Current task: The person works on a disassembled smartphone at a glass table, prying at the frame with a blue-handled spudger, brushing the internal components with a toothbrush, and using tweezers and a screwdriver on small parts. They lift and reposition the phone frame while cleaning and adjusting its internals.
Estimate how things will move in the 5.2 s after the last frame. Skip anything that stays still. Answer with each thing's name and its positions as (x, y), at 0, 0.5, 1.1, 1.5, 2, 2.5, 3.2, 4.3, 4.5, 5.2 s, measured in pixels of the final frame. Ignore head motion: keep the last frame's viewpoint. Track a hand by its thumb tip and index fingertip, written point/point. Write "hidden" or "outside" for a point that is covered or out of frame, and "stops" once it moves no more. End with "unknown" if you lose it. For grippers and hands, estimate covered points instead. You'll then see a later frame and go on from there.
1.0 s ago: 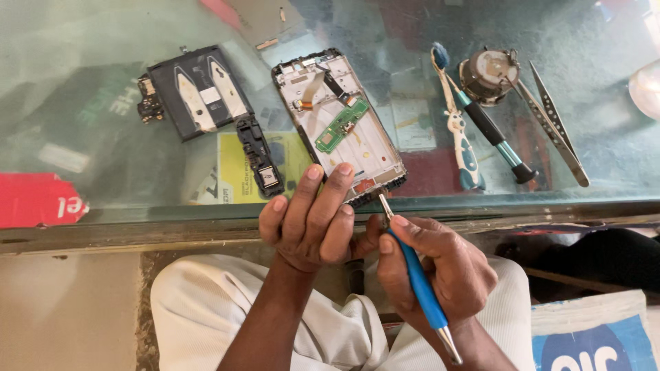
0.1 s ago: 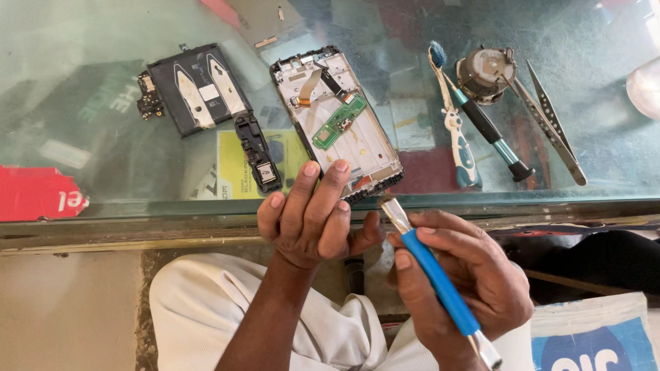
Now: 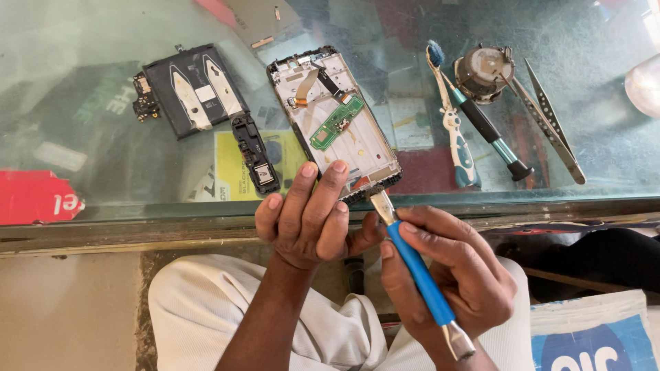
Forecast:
blue-handled spudger: (421, 274) (428, 273) (499, 171) (427, 126) stops
perforated metal tweezers: (551, 123) (551, 123) (551, 123) (551, 123) (551, 123) (606, 128) (458, 284) (443, 264) (446, 265) (460, 278)
right hand: (394, 242)/(412, 230) (391, 248)/(409, 241) (461, 200)/(513, 153) (484, 131)/(511, 110) (523, 153)/(544, 141) (613, 146)/(614, 147) (496, 273)/(483, 272) (412, 250)/(429, 235) (413, 245)/(417, 229) (427, 255)/(438, 224)

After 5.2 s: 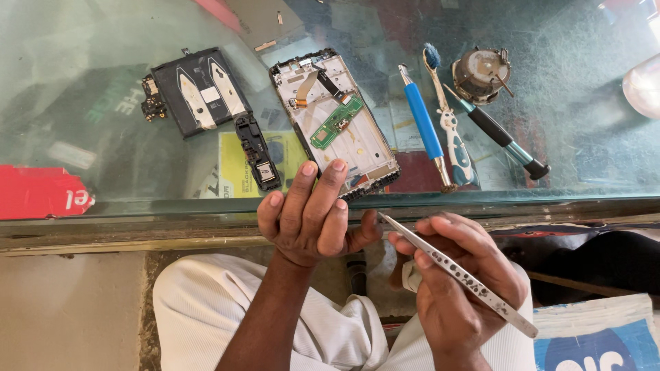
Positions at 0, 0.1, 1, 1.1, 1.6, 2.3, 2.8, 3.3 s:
perforated metal tweezers: (458, 274) (455, 269) (430, 277) (432, 277) (428, 268) (435, 272) stops
left hand: (371, 210)/(342, 204) (371, 211)/(341, 203) (369, 220)/(348, 197) (368, 218)/(354, 191) stops
right hand: (427, 253)/(437, 222) (422, 249)/(429, 223) (388, 220)/(403, 207) (387, 218)/(404, 208) (386, 216)/(401, 207) (381, 215)/(397, 213) (384, 217)/(400, 218) (389, 215)/(401, 220)

